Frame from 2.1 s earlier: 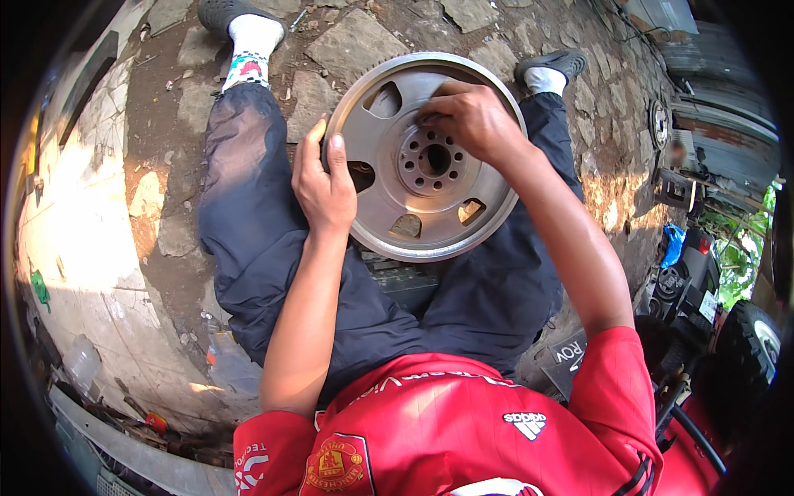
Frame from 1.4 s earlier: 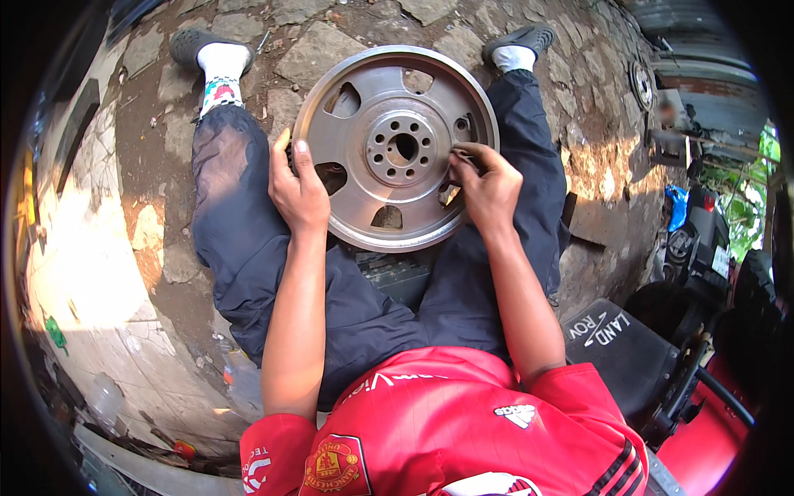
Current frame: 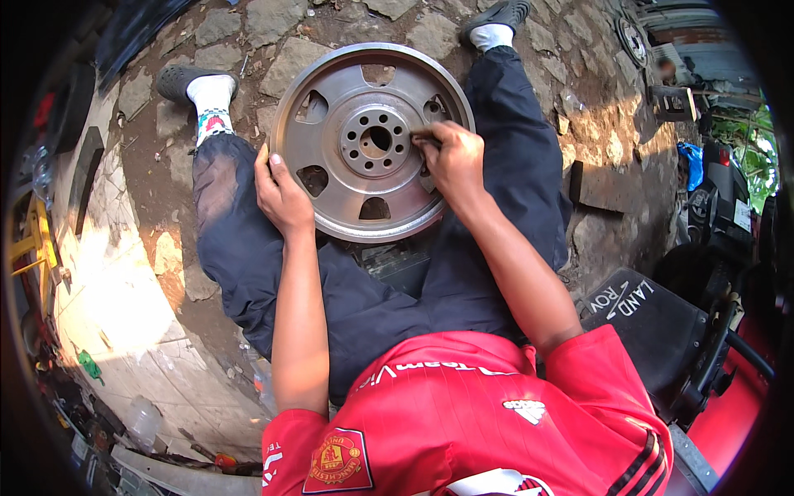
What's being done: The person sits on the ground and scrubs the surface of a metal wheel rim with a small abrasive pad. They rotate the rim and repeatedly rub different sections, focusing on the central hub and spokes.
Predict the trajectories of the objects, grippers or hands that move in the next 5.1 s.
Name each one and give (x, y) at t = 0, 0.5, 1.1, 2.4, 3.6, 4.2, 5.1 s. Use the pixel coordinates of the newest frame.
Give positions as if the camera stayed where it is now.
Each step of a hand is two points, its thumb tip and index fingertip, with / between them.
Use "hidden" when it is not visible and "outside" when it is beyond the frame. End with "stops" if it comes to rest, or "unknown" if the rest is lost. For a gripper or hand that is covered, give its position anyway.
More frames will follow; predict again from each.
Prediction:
small brown abrasive pad: (421, 134) (424, 130) (427, 153) (426, 132) (410, 109) (416, 110) (419, 113)
right hand: (419, 142)/(418, 132) (422, 134)/(420, 124) (423, 154)/(427, 144) (415, 133)/(418, 121) (404, 116)/(406, 104) (410, 118)/(411, 105) (411, 125)/(414, 113)

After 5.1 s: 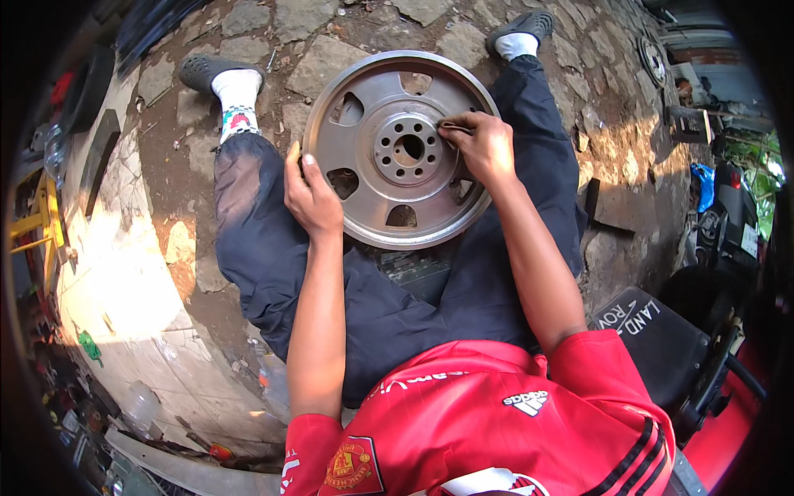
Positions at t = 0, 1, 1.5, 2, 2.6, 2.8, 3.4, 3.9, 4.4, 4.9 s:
round metal wheel rim (flywheel): (406, 149) (403, 147) (404, 146) (409, 160) (410, 167) (406, 166) (397, 147) (400, 147) stops
small brown abrasive pad: (449, 125) (453, 141) (454, 144) (441, 120) (510, 127) (499, 109) (488, 66) (449, 147) (444, 131) (444, 136)
left hand: (307, 160)/(297, 149) (313, 149)/(307, 146) (309, 146)/(322, 153) (319, 181)/(333, 183) (327, 213)/(340, 215) (330, 220)/(343, 220) (335, 223)/(351, 206) (317, 160)/(282, 142) (310, 125)/(295, 118) (307, 125)/(292, 121)
right hand: (441, 136)/(444, 124) (443, 145)/(449, 138) (446, 143)/(450, 138) (432, 123)/(438, 116) (501, 122)/(502, 119) (491, 105)/(492, 104) (477, 60)/(484, 57) (443, 151)/(446, 143) (442, 134)/(444, 122) (436, 135)/(437, 125)

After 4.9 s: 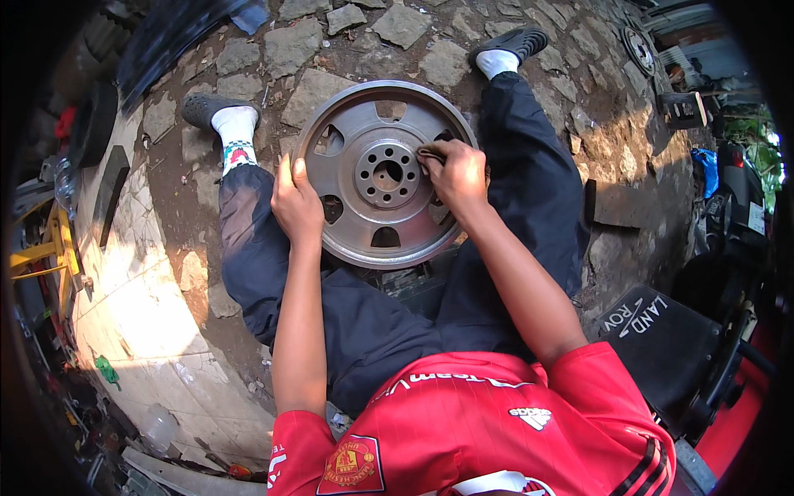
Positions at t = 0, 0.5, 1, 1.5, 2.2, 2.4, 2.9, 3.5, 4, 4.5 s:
small brown abrasive pad: (428, 154) (427, 154) (426, 150) (417, 139) (388, 131) (413, 135) (407, 128) (394, 143) (407, 170) (408, 175)
right hand: (419, 154)/(420, 143) (421, 158)/(421, 148) (422, 157)/(420, 144) (418, 148)/(414, 136) (393, 139)/(387, 130) (415, 140)/(408, 130) (412, 136)/(403, 128) (399, 141)/(389, 142) (414, 161)/(397, 156) (413, 182)/(413, 153)

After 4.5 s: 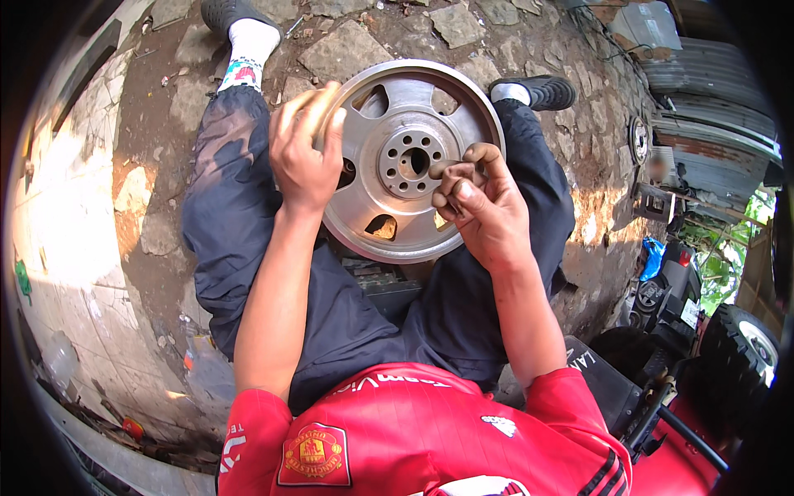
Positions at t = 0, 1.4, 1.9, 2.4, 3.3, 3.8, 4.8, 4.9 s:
small brown abrasive pad: (458, 177) (432, 202) (437, 213) (438, 202) (428, 127) (445, 136) (415, 132) (418, 132)
left hand: (340, 109)/(331, 84) (414, 184)/(419, 182) (428, 193)/(419, 179) (415, 188)/(416, 170) (350, 105)/(343, 99) stops
right hand: (463, 188)/(468, 158) (443, 183)/(437, 177) (451, 191)/(436, 190) (443, 199)/(438, 195) (437, 131)/(426, 122) (452, 138)/(441, 129) (435, 144)/(417, 130) (438, 139)/(421, 131)

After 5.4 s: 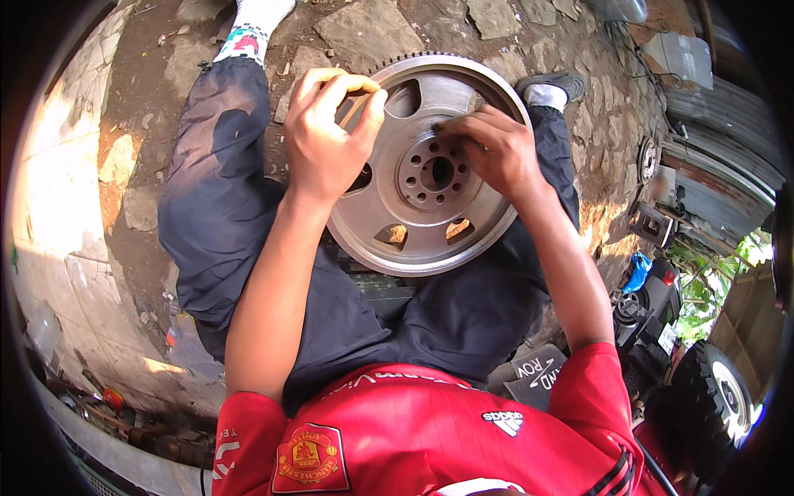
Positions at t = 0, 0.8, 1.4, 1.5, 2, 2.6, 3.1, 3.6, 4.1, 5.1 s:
small brown abrasive pad: (443, 129) (474, 170) (474, 164) (475, 176) (474, 162) (476, 164) (470, 157) (473, 171) (466, 146) (471, 171)
left hand: (376, 97)/(369, 91) (368, 89)/(354, 83) (358, 88)/(348, 82) (361, 88)/(350, 81) (358, 89)/(348, 82) (357, 85)/(349, 79) (362, 91)/(350, 84) (362, 88)/(348, 81) (355, 86)/(345, 80) (355, 87)/(345, 82)
right hand: (463, 143)/(447, 131) (475, 173)/(478, 162) (471, 171)/(478, 165) (471, 176)/(478, 170) (472, 169)/(476, 163) (473, 169)/(477, 163) (471, 161)/(475, 155) (466, 177)/(471, 171) (466, 151)/(471, 144) (471, 175)/(473, 167)

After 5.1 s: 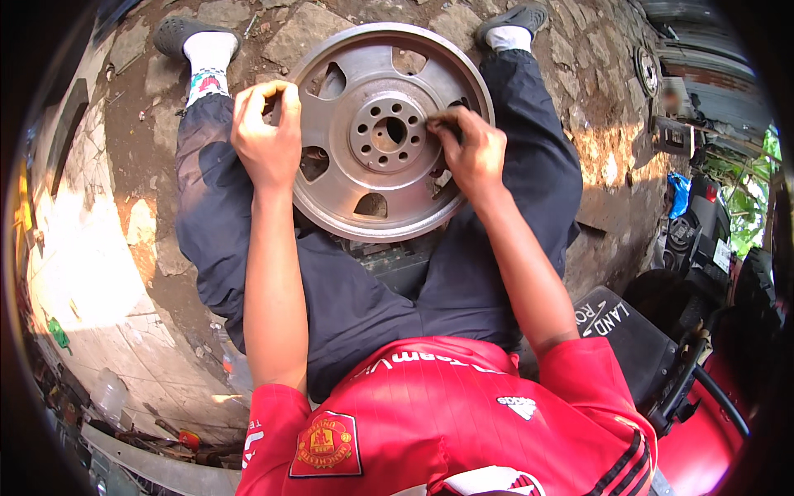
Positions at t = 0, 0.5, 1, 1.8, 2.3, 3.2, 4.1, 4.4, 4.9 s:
small brown abrasive pad: (435, 122) (413, 91) (413, 96) (385, 91) (388, 89) (430, 135) (426, 146) (433, 131) (430, 140)
right hand: (437, 125)/(435, 117) (415, 98)/(416, 90) (418, 102)/(414, 93) (391, 97)/(385, 87) (395, 98)/(389, 86) (428, 138)/(432, 132) (421, 148)/(426, 146) (428, 136)/(433, 132) (426, 144)/(430, 139)

